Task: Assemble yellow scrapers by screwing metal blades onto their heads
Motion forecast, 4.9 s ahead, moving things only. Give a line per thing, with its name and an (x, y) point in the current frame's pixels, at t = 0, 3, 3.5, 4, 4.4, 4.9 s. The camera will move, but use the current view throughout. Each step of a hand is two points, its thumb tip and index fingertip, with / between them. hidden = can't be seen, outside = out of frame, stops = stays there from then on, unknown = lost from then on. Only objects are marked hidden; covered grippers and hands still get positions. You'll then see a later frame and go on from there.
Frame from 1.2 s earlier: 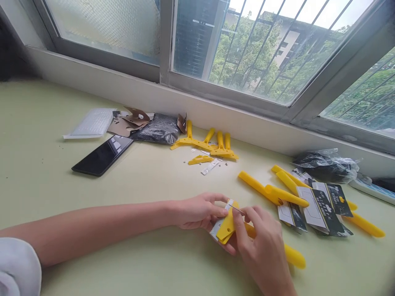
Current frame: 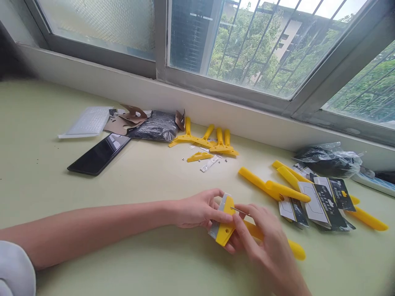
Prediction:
yellow scraper with metal blade: (251, 229) (261, 255) (260, 255) (255, 243) (254, 232) (249, 221)
small screwdriver: (243, 213) hidden hidden hidden hidden (277, 184)
left hand: (242, 219)/(233, 205) (247, 292)/(257, 261) (242, 276)/(255, 261) (241, 267)/(254, 251) (244, 227)/(245, 224) (239, 213)/(235, 209)

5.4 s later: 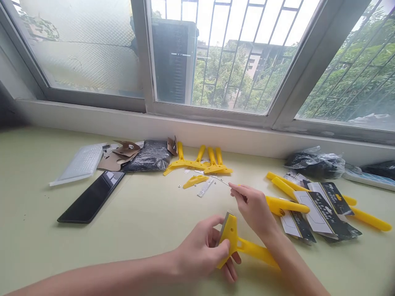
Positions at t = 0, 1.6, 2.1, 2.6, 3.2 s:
yellow scraper with metal blade: (246, 247) (276, 290) (276, 292) (276, 287) (277, 286)
small screwdriver: (230, 186) hidden hidden (271, 253) (266, 247)
left hand: (239, 241)/(235, 236) outside/(264, 283) outside outside outside

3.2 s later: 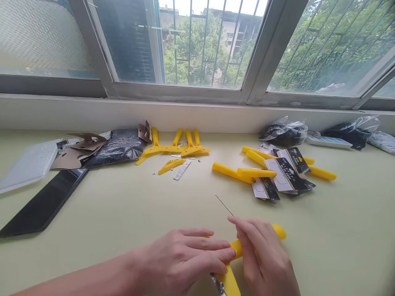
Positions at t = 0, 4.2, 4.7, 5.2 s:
yellow scraper with metal blade: (239, 247) hidden hidden (227, 232)
small screwdriver: (233, 215) hidden hidden (245, 253)

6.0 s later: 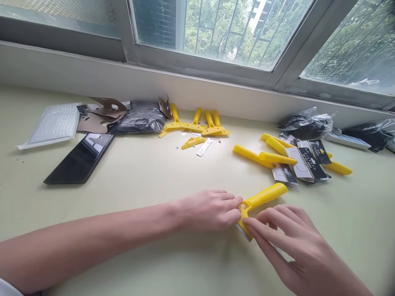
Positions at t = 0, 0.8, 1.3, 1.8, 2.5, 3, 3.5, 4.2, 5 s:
yellow scraper with metal blade: (254, 202) (262, 194) (236, 170) (237, 169) (233, 169) (236, 170) (233, 174) (230, 174) (233, 180)
small screwdriver: (271, 219) (271, 219) (271, 219) (285, 165) (232, 143) (261, 152) (219, 153) (217, 156) (217, 156)
left hand: (236, 216)/(233, 220) (235, 210)/(251, 214) (227, 171)/(221, 168) (229, 169)/(219, 166) (230, 170)/(220, 167) (231, 170)/(220, 167) (228, 174)/(224, 169) (227, 175)/(223, 169) (235, 176)/(228, 173)
right hand: (258, 232)/(243, 224) (244, 208)/(249, 196) (273, 195)/(282, 199) (285, 177)/(290, 169) (233, 143)/(231, 148) (265, 158)/(264, 155) (225, 149)/(225, 152) (213, 136)/(215, 139) (228, 172)/(228, 174)

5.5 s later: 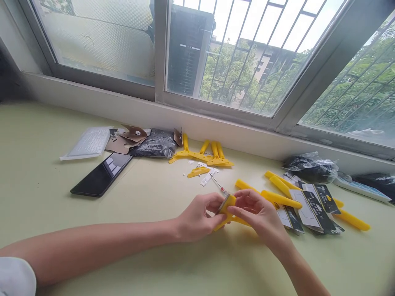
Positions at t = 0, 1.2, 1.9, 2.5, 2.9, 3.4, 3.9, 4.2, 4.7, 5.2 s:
small screwdriver: (221, 188) (244, 183) (251, 212) (249, 207) (241, 194) (243, 202) (244, 204) stops
left hand: (235, 217)/(233, 213) (231, 212)/(225, 205) stops
right hand: (229, 206)/(232, 199) (244, 186)/(246, 184) (256, 221)/(256, 213) (251, 211)/(251, 207) (252, 194)/(236, 183) (252, 205)/(241, 200) (249, 204)/(252, 210) (255, 205)/(247, 199) (248, 207)/(258, 211) (254, 208)/(253, 199)

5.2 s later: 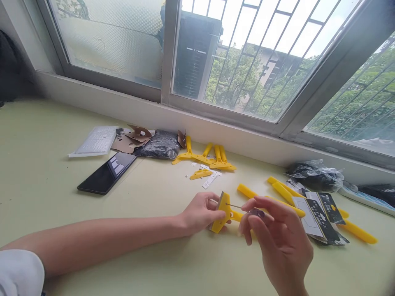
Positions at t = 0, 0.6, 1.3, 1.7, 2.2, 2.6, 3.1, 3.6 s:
yellow scraper with metal blade: (236, 216) (237, 216) (236, 216) (236, 216) (232, 215) (232, 215) (236, 219) (233, 207)
small screwdriver: (249, 210) (246, 208) (246, 207) (243, 207) (242, 211) (240, 214) (246, 209) (240, 207)
tiny metal screw: (226, 204) (225, 203) (224, 202) (225, 203) (224, 202) (225, 203) (226, 204) (221, 196)
left hand: (233, 216)/(227, 207) (231, 214)/(223, 207) (230, 212)/(222, 206) (231, 212)/(221, 206) (231, 212)/(222, 207) (230, 212)/(222, 207) (232, 214)/(224, 209) (225, 204)/(219, 200)
right hand: (257, 214)/(257, 205) (254, 216)/(247, 209) (259, 215)/(250, 199) (254, 213)/(248, 208) (243, 216)/(245, 215) (245, 217)/(236, 212) (243, 215)/(252, 219) (244, 211)/(250, 223)

